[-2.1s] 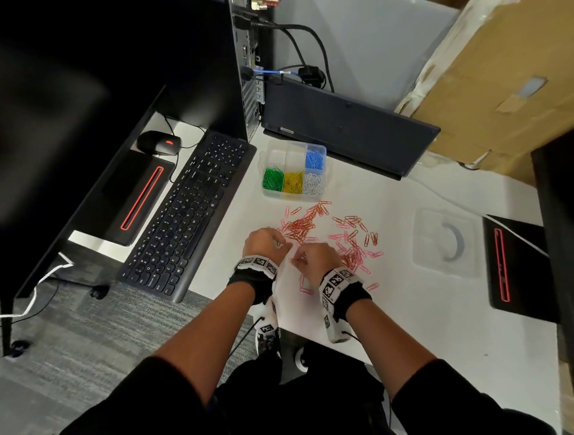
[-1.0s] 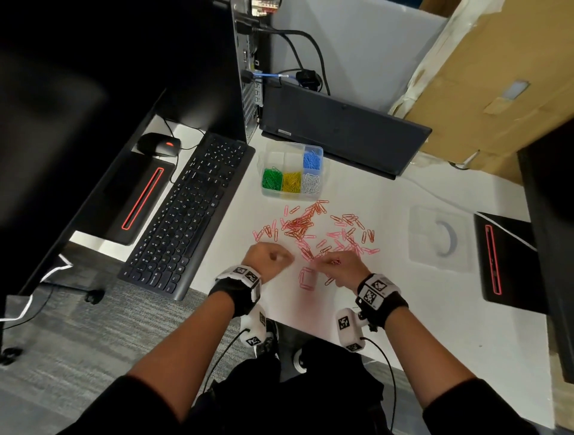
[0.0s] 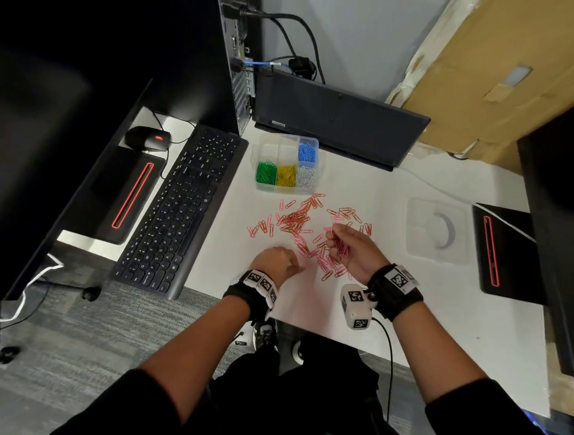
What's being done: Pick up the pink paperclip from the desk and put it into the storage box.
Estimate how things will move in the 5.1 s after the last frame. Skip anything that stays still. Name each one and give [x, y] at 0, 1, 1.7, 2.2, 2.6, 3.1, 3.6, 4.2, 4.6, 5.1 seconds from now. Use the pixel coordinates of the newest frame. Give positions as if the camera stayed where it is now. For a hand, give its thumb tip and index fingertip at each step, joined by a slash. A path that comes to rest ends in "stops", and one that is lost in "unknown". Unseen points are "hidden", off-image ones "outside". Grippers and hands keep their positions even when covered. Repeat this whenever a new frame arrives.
bunch of pink paperclips: hidden hidden [321, 209] hidden hidden hidden [289, 157] stops
left hand: [305, 265]/[295, 264] [212, 208]/[217, 221] [263, 157]/[263, 166] [295, 151]/[292, 152] [292, 151]/[297, 149] [266, 194]/[268, 196] [290, 203]/[286, 203] [255, 220]/[262, 207] [262, 220]/[265, 220] [275, 226]/[270, 228]
right hand: [335, 228]/[331, 230] [250, 229]/[254, 231] [313, 193]/[306, 198] [322, 165]/[338, 181] [316, 151]/[329, 163] [289, 143]/[288, 143] [308, 174]/[306, 180] [309, 211]/[309, 212] [294, 206]/[298, 209] [320, 213]/[316, 208]

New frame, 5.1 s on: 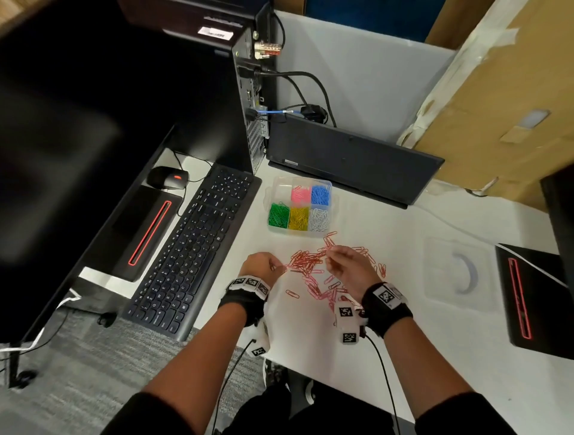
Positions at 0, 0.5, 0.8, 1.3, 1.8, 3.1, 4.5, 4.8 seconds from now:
bunch of pink paperclips: hidden hidden hidden hidden [339, 282] [336, 269] [346, 275] [348, 282]
left hand: [285, 265]/[280, 268] [284, 255]/[279, 265] [287, 271]/[292, 269] [289, 268]/[293, 265] [287, 268]/[286, 267] [300, 262]/[297, 262] [289, 267]/[303, 264] [297, 255]/[314, 271]
right hand: [331, 255]/[327, 249] [318, 272]/[327, 273] [306, 281]/[312, 278] [315, 278]/[318, 277] [336, 264]/[329, 271] [328, 249]/[323, 256] [339, 254]/[333, 264] [324, 282]/[324, 277]

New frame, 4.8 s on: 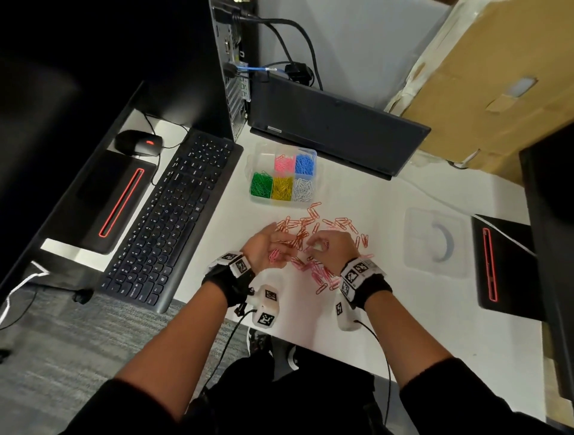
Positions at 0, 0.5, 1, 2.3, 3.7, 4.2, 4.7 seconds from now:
bunch of pink paperclips: [331, 251] [335, 261] [338, 270] [347, 287] hidden hidden hidden
left hand: [281, 226]/[297, 241] [301, 262]/[302, 258] [292, 243]/[293, 247] [303, 261]/[304, 259] [313, 259]/[310, 258] [302, 244]/[308, 256] [294, 251]/[308, 255]
right hand: [308, 252]/[307, 247] [331, 246]/[327, 246] [350, 244]/[324, 253] [342, 269]/[333, 265] [341, 272]/[336, 283] [313, 266]/[315, 264] [329, 254]/[328, 262]

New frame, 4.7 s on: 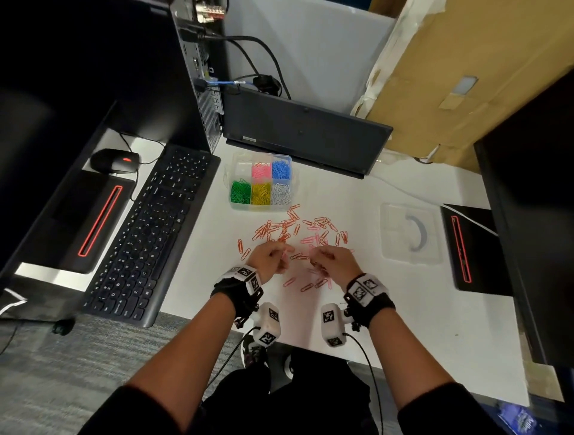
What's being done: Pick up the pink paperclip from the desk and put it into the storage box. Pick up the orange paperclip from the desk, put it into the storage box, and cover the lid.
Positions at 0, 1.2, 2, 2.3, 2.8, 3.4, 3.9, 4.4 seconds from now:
bunch of pink paperclips: hidden hidden [349, 244] [344, 232] [336, 210] [325, 182] hidden hidden
left hand: [277, 252]/[291, 255] [289, 244]/[285, 256] [317, 242]/[317, 236] [313, 238]/[308, 238] [305, 231]/[300, 236] [268, 164]/[263, 169] [262, 166]/[265, 163] [247, 161]/[256, 155]
right hand: [310, 252]/[310, 260] [309, 269]/[310, 267] [343, 227]/[332, 228] [318, 229]/[318, 225] [312, 232]/[315, 232] [315, 172]/[325, 180] [294, 168]/[289, 173] [292, 165]/[280, 167]

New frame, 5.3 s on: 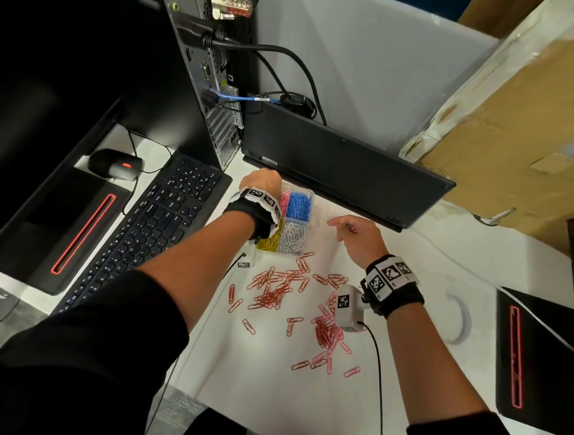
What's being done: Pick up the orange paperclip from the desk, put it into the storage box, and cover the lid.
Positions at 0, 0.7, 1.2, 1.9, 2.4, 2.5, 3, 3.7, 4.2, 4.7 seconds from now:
bunch of pink paperclips: hidden [317, 202] [299, 203] [276, 204] stops
left hand: [273, 190]/[269, 189] [259, 176]/[256, 178] [235, 201]/[237, 201] [284, 314]/[290, 301] [304, 370]/[300, 330] [299, 368]/[295, 316] [328, 366]/[313, 351] [314, 349]/[323, 350] [319, 343]/[325, 362] [326, 358]/[328, 359]
right hand: [343, 224]/[329, 222] [310, 198]/[296, 196] [269, 187]/[270, 185] [358, 283]/[351, 282] [341, 371]/[363, 374] [339, 367]/[356, 370] [356, 362]/[351, 358] [362, 368]/[361, 362] [362, 339]/[362, 331] [364, 340]/[373, 347]

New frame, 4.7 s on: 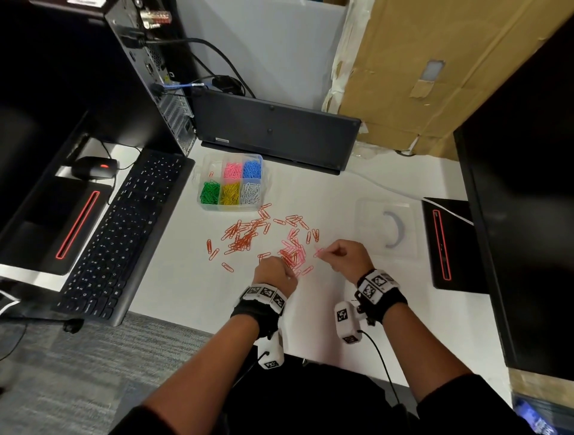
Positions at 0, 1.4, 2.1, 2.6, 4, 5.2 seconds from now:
bunch of pink paperclips: [319, 253] hidden [321, 252] [312, 233] hidden hidden
left hand: [292, 275]/[294, 277] [275, 249]/[273, 249] [268, 248]/[278, 249] [291, 254]/[288, 249] [277, 260]/[274, 259] [268, 236]/[273, 237]
right hand: [319, 255]/[326, 257] [296, 254]/[301, 256] [318, 234]/[311, 241] [302, 231]/[304, 233] [291, 251]/[295, 254] [282, 242]/[284, 242]

